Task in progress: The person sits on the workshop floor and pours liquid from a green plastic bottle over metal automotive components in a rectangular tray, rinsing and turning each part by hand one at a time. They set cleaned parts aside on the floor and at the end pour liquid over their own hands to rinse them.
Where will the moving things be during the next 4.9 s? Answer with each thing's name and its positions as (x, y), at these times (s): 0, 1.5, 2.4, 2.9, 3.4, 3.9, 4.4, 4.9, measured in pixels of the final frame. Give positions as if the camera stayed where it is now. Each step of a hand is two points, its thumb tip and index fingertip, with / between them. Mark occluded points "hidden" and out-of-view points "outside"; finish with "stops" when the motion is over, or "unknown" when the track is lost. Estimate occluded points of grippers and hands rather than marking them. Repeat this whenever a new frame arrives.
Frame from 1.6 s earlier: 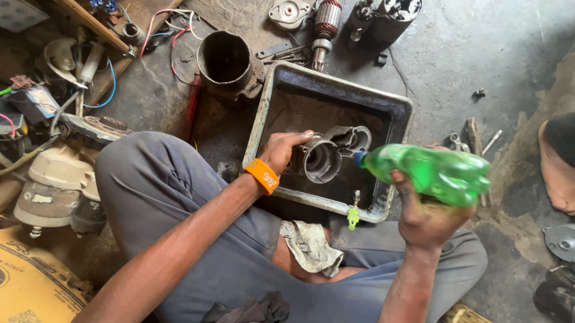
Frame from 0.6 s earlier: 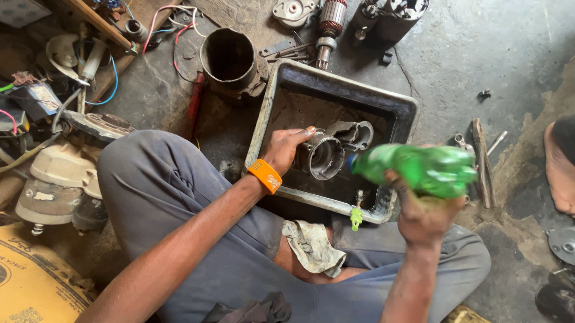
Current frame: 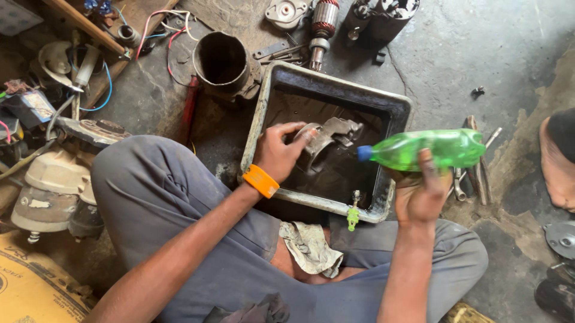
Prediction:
green plastic bottle with blue cap: (424, 150) (470, 171) (474, 178) (475, 179) (456, 174) (444, 170) (470, 171) (475, 155)
cast metal starter motor housing: (325, 142) (327, 155) (328, 150) (333, 158) (332, 159) (330, 155) (329, 144) (345, 154)
left hand: (314, 131)/(306, 122) (299, 133)/(309, 138) (299, 133)/(313, 143) (307, 137)/(318, 152) (305, 140)/(313, 151) (308, 135)/(314, 140) (320, 146)/(315, 126) (325, 155)/(322, 147)
right hand: (426, 152)/(422, 139) (443, 169)/(482, 155) (444, 176)/(497, 159) (445, 175)/(510, 160) (427, 168)/(476, 151) (411, 160)/(448, 147) (444, 169)/(507, 158) (495, 157)/(475, 140)

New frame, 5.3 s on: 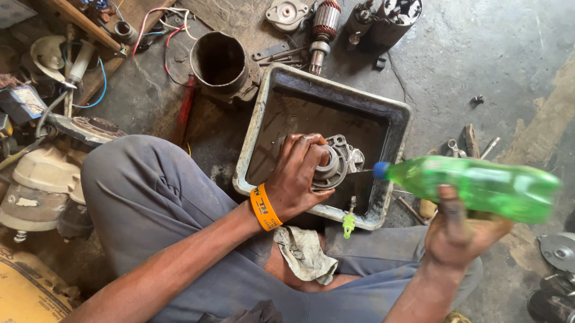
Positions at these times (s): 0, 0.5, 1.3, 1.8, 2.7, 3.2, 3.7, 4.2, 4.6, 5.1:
green plastic bottle with blue cap: (471, 187) (460, 181) (433, 179) (420, 175) (442, 175) (443, 177) (398, 167) (413, 149) (418, 151) (447, 161)
cast metal starter motor housing: (334, 161) (330, 159) (332, 171) (331, 174) (337, 175) (338, 167) (326, 163) (305, 160) (318, 140) (324, 148)
left hand: (329, 191)/(325, 158) (323, 190)/(329, 164) (332, 198)/(345, 147) (332, 200)/(346, 133) (330, 202)/(353, 146) (335, 194)/(349, 135) (325, 188)/(331, 128) (297, 137)/(287, 121) (294, 120)/(307, 127) (296, 133)/(301, 138)
right hand: (451, 185)/(485, 169) (436, 183)/(474, 164) (416, 182)/(449, 161) (399, 178)/(438, 158) (422, 175)/(456, 159) (425, 178)/(463, 155) (388, 177)/(400, 162) (425, 154)/(412, 143) (432, 157)/(421, 144) (460, 167)/(452, 152)

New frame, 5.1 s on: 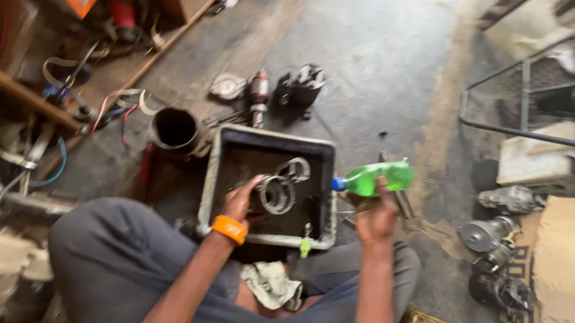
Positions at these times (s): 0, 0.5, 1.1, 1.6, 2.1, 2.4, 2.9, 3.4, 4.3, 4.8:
green plastic bottle with blue cap: (375, 179) (365, 156) (353, 170) (334, 193) (333, 192) (342, 178) (382, 181) (393, 183) (397, 184) (407, 187)
cast metal starter motor housing: (282, 188) (289, 185) (288, 183) (286, 181) (287, 181) (288, 183) (290, 172) (310, 182) (287, 188) (286, 198)
left hand: (256, 178)/(262, 183) (262, 175)/(273, 178) (261, 172)/(273, 176) (263, 171)/(274, 173) (264, 172)/(274, 174) (265, 175)/(272, 178) (292, 185)/(273, 161) (313, 211)/(296, 178) (297, 221)/(261, 203) (293, 219)/(267, 198)
right hand: (384, 181)/(377, 171) (347, 161)/(359, 155) (336, 175)/(347, 163) (320, 200)/(335, 183) (321, 196)/(336, 179) (332, 180)/(345, 171) (393, 181)/(382, 172) (406, 185)/(396, 174) (409, 186)/(399, 176) (421, 191)/(409, 178)

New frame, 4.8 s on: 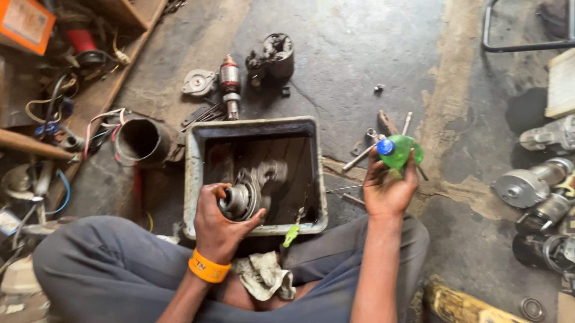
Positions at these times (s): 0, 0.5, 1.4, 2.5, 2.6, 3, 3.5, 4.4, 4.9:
green plastic bottle with blue cap: (398, 151) (426, 159) (429, 158) (426, 155) (426, 156) (426, 155) (424, 155) (421, 153) (410, 151)
cast metal starter motor housing: (250, 190) (345, 101) (354, 111) stops
bunch of long metal bolts: (206, 116) (206, 116) (206, 116) hidden hidden hidden hidden hidden (222, 116)
copper-wound motor armature: (230, 85) (230, 85) (230, 85) (245, 82) stops
left hand: (261, 210)/(226, 194) (354, 118)/(324, 99) (338, 107)/(322, 93) (248, 92)/(250, 91) (234, 86)/(235, 86) (229, 109)/(226, 101) (217, 103)/(220, 101) (219, 107)/(218, 106) (228, 113)/(222, 103)
right hand: (415, 152)/(399, 140) (438, 165)/(421, 146) (443, 162)/(422, 144) (441, 157)/(415, 150) (440, 157)/(417, 150) (440, 155)/(418, 149) (435, 159)/(416, 146) (434, 154)/(412, 142) (425, 151)/(403, 144)

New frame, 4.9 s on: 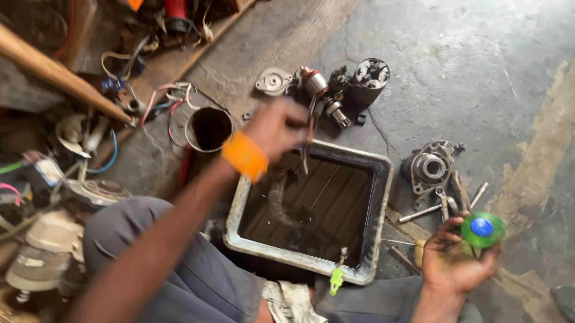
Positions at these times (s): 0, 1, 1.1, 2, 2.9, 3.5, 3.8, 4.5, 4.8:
green plastic bottle with blue cap: (482, 230) (412, 207) (412, 207) (393, 209) (386, 211) (391, 212) (395, 212) (408, 211) (411, 209)
bunch of long metal bolts: (307, 139) (325, 199) (323, 198) (323, 197) (319, 190) (322, 201) (323, 211) (323, 220) (323, 221)
left hand: (310, 134)/(306, 122) (331, 210)/(335, 204) (328, 204)/(330, 203) (330, 205)/(331, 198) (326, 199)/(328, 187) (328, 204)/(331, 191) (331, 199)/(334, 203) (333, 207)/(335, 207) (333, 213)/(340, 202)
right hand: (502, 238)/(476, 219) (423, 209)/(413, 196) (421, 207)/(413, 195) (380, 212)/(392, 204) (372, 216)/(384, 206) (377, 212)/(389, 202) (380, 211)/(394, 200) (398, 215)/(408, 203) (400, 208)/(413, 201)

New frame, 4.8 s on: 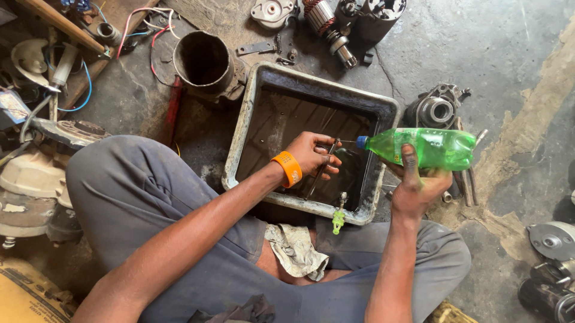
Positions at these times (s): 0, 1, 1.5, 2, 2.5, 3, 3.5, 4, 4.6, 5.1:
green plastic bottle with blue cap: (419, 148) (412, 149) (402, 148) (388, 150) (374, 154) (378, 154) (401, 152) (403, 153) (386, 154) (377, 155)
bunch of long metal bolts: (323, 165) (325, 165) (325, 165) (325, 158) (321, 148) (323, 154) (325, 172) (325, 174) (323, 154) (320, 147)
left hand: (333, 158)/(340, 147) (335, 152)/(342, 146) (333, 148)/(338, 139) (332, 141)/(331, 137) (324, 127)/(325, 124) (328, 131)/(331, 126) (337, 157)/(337, 155) (339, 161)/(340, 158) (327, 135)/(329, 135) (322, 128)/(323, 125)
right hand: (408, 147)/(420, 140) (399, 143)/(411, 141) (388, 148)/(399, 141) (373, 153)/(387, 144) (359, 162)/(372, 151) (364, 160)/(379, 148) (385, 153)/(402, 146) (388, 152)/(406, 145) (371, 158)/(386, 147) (362, 161)/(376, 150)

